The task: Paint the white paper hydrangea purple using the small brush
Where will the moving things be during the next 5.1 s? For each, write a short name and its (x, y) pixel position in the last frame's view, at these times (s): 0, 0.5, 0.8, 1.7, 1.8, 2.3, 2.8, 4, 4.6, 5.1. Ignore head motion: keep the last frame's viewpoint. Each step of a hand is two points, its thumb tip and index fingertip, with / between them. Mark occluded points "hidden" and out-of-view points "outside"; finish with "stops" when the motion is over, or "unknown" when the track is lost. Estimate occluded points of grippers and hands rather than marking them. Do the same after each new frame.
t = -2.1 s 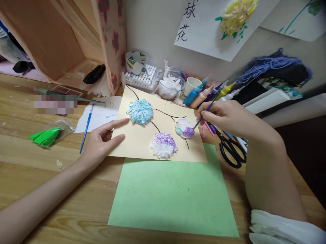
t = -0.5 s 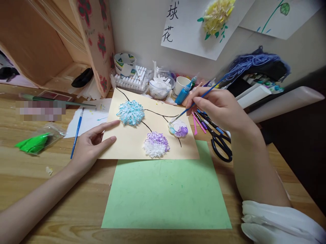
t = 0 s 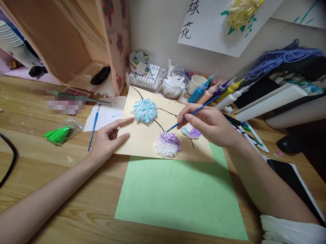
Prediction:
small blue paintbrush: (193, 114) (189, 114) (189, 115) (213, 106) (211, 108) (219, 103) (196, 126) (220, 107) (214, 107) (197, 124)
right hand: (184, 116)/(180, 126) (180, 118)/(176, 127) (180, 119)/(176, 127) (209, 109)/(210, 118) (206, 111)/(211, 120) (214, 102)/(210, 114) (183, 130)/(178, 138) (205, 113)/(202, 122) (209, 112)/(221, 122) (187, 127)/(182, 136)

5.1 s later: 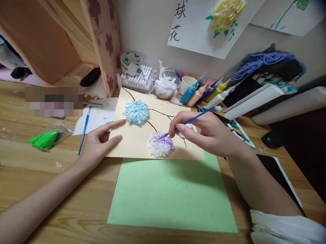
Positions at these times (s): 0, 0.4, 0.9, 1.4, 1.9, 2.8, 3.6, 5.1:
small blue paintbrush: (185, 123) (185, 124) (180, 130) (178, 130) (180, 131) (178, 126) hidden (171, 133)
right hand: (175, 127)/(172, 136) (174, 129)/(170, 137) (172, 133)/(167, 141) (170, 133)/(166, 140) (170, 134)/(165, 141) (172, 131)/(167, 138) unknown

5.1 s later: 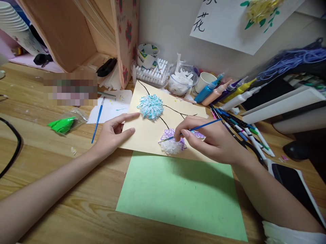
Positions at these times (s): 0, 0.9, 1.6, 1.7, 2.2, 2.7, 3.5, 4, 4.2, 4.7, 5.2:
small blue paintbrush: (190, 130) (188, 128) (188, 122) (188, 121) (194, 121) (190, 123) (188, 124) (216, 111) (224, 108) (241, 118) (196, 126)
right hand: (181, 132)/(176, 140) (181, 128)/(177, 137) (181, 121)/(179, 133) (181, 120)/(179, 133) (188, 120)/(180, 131) (183, 122)/(179, 135) (183, 122)/(178, 135) unknown

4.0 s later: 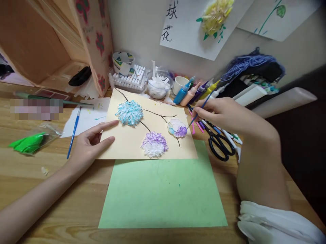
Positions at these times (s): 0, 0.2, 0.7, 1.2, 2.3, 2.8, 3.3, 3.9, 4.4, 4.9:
small blue paintbrush: (186, 113) (194, 109) (197, 120) (168, 129) (172, 126) (188, 116) (200, 108) (172, 132) (169, 134) (169, 133)

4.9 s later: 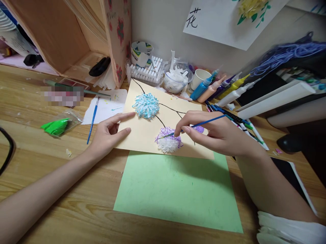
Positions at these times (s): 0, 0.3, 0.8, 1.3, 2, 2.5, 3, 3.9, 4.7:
small blue paintbrush: (191, 127) (189, 130) (192, 128) (193, 126) (191, 128) (211, 115) (228, 104) (195, 125) (190, 127)

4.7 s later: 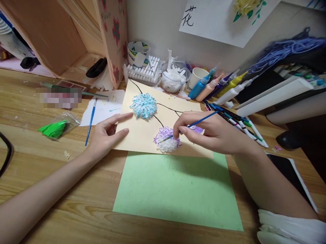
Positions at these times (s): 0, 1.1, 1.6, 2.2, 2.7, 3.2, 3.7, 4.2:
small blue paintbrush: (187, 127) (230, 98) (215, 107) (234, 98) (185, 125) (178, 122) stops
right hand: (179, 129)/(176, 138) (215, 101)/(208, 112) (209, 108)/(221, 117) (222, 98)/(215, 111) (175, 126)/(173, 137) (168, 123)/(169, 134) (169, 121)/(171, 136) (168, 121)/(171, 137)

